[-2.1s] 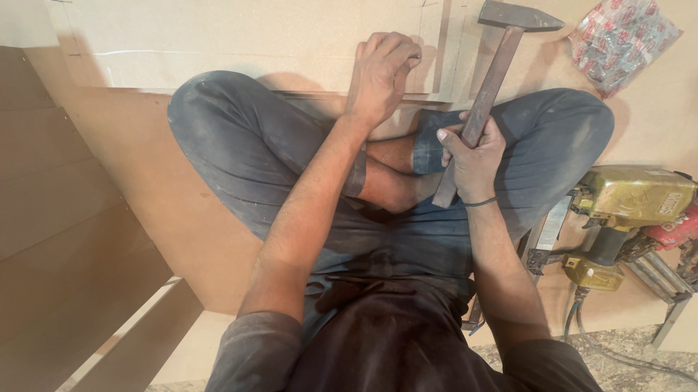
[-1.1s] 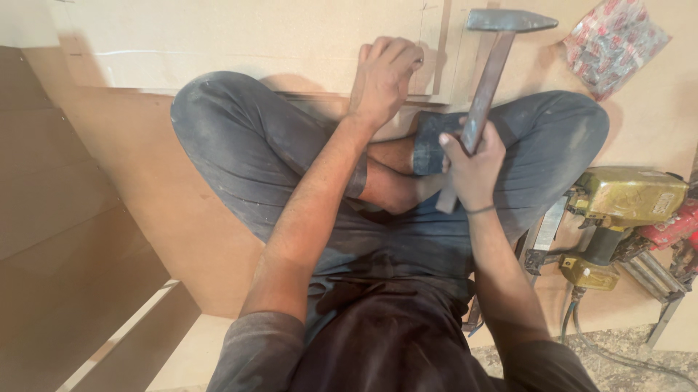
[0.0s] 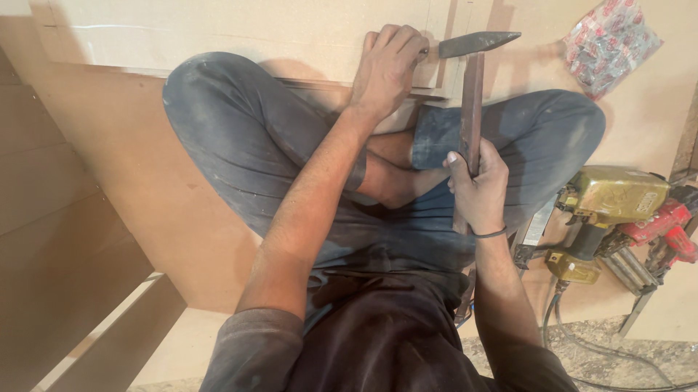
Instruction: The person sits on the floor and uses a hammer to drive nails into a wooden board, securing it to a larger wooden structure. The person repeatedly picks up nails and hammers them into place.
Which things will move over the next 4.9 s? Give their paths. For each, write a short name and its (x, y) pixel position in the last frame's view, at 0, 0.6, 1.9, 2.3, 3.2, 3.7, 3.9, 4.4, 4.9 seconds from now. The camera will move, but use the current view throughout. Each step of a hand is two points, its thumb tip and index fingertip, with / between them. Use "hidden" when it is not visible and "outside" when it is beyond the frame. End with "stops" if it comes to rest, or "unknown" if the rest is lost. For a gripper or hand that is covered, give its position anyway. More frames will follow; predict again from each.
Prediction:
cross-peen hammer with dark wooden handle: (471, 109) (469, 112) (474, 104) (470, 106) (468, 101) (465, 103) (458, 106) (485, 102) (466, 97)
left hand: (414, 59)/(423, 49) (417, 54)/(422, 51) (416, 56)/(423, 50) (415, 55)/(423, 49) (421, 57)/(426, 44) (415, 62)/(425, 47) (414, 64)/(425, 46) (410, 76)/(423, 52) (415, 77)/(423, 49)
right hand: (451, 153)/(458, 139) (449, 153)/(453, 141) (453, 149)/(460, 137) (451, 150)/(455, 138) (457, 153)/(474, 129) (457, 156)/(474, 131) (455, 155)/(471, 131) (468, 157)/(486, 132) (465, 149)/(483, 121)

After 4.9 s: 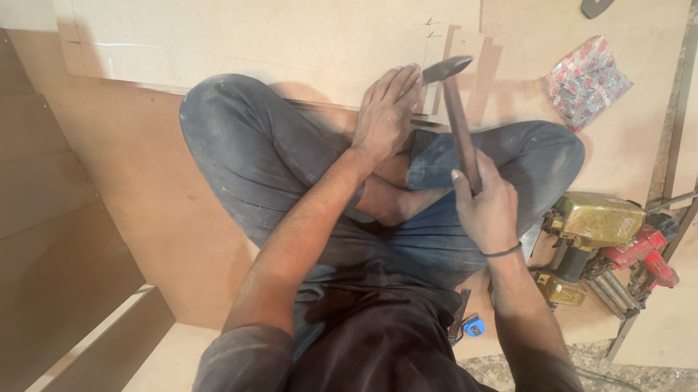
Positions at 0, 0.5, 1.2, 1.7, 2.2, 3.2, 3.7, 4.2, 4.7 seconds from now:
cross-peen hammer with dark wooden handle: (459, 124) (478, 117) (477, 121) (458, 132) (479, 118) (486, 92) (490, 74) (465, 55) (483, 87)
left hand: (413, 105)/(420, 80) (406, 108)/(422, 80) (412, 109)/(422, 83) (407, 114)/(419, 86) (388, 49)/(379, 14) (394, 43)/(383, 6) stops
right hand: (458, 172)/(474, 146) (466, 172)/(481, 147) (460, 174)/(475, 152) (458, 175)/(474, 152) (465, 172)/(481, 150) (481, 143)/(492, 121) (482, 127)/(496, 104) (473, 105)/(489, 79) (474, 126)/(471, 117)

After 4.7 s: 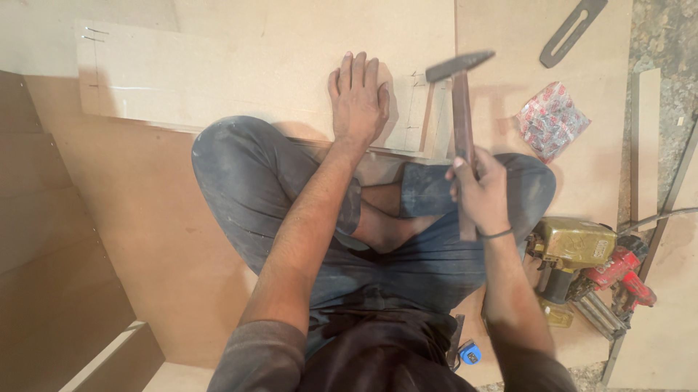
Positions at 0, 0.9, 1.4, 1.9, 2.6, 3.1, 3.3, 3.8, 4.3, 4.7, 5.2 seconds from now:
cross-peen hammer with dark wooden handle: (462, 125) (496, 78) hidden hidden (483, 97) stops
narrow wooden board with nails at the ends: (253, 87) (253, 87) (264, 85) (234, 49) (280, 52) outside outside outside outside outside outside
plain narrow wooden board: hidden hidden hidden hidden (316, 121) (298, 98) (293, 90) (290, 98) (284, 103) (284, 104) (289, 110)
left hand: (383, 89)/(373, 58) (312, 92)/(293, 43) (117, 50)/(43, 74) outside (133, 37)/(152, 27) outside outside outside outside (386, 123)/(372, 78) (380, 95)/(365, 74)
right hand: (457, 159)/(454, 151) (432, 102)/(460, 72) (373, 102)/(388, 59) (398, 70)/(420, 27) (453, 101)/(489, 82) (429, 105)/(462, 87) (428, 105)/(449, 92) (428, 108)/(446, 99) (426, 109)/(439, 100) (412, 124)/(433, 105) (388, 162)/(427, 105)

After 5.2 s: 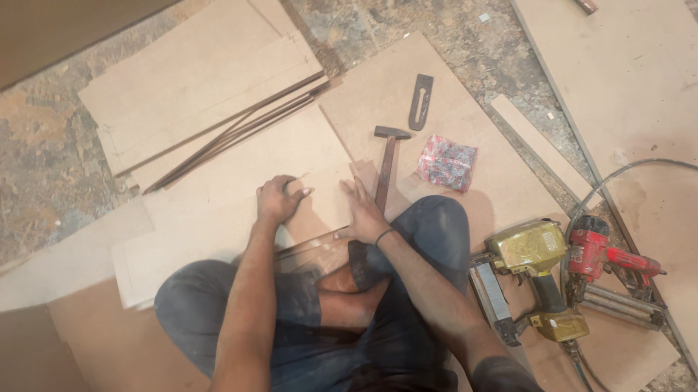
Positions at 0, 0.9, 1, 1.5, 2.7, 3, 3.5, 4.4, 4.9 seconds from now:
plain narrow wooden board: (238, 231) (227, 236) (225, 239) (228, 237) (236, 222) hidden hidden hidden hidden
left hand: (309, 191)/(294, 181) (303, 190)/(289, 182) (303, 191)/(288, 183) (299, 194)/(282, 189) (399, 118)/(391, 107) (404, 72)/(393, 74) (403, 79)/(391, 74) (403, 83)/(390, 87) (400, 87)/(388, 90)
right hand: (336, 237)/(344, 182) (335, 235)/(338, 190) (335, 236)/(339, 191) (333, 236)/(337, 190) (464, 152)/(469, 139) (461, 42)/(462, 40) (454, 42)/(456, 39) (471, 26)/(471, 24) (460, 21)/(464, 23)

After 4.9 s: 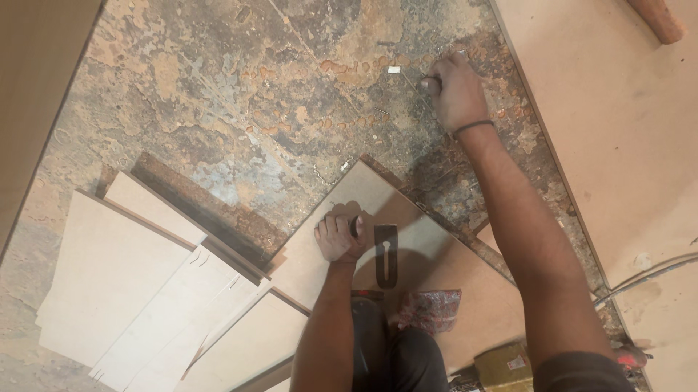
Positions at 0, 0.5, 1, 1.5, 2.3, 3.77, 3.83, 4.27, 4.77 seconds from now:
handful of small nails: (448, 120) (446, 121) (426, 129) (408, 136) hidden hidden hidden outside hidden
left hand: (360, 216)/(347, 218) (359, 216)/(347, 218) (361, 214)/(349, 214) (360, 215)/(349, 216) (363, 212)/(349, 210) (334, 170)/(331, 199) stops
right hand: (427, 81)/(433, 81) (443, 117)/(444, 115) (383, 112)/(387, 110) (405, 124)/(407, 128) (389, 125)/(388, 124) outside outside outside unknown

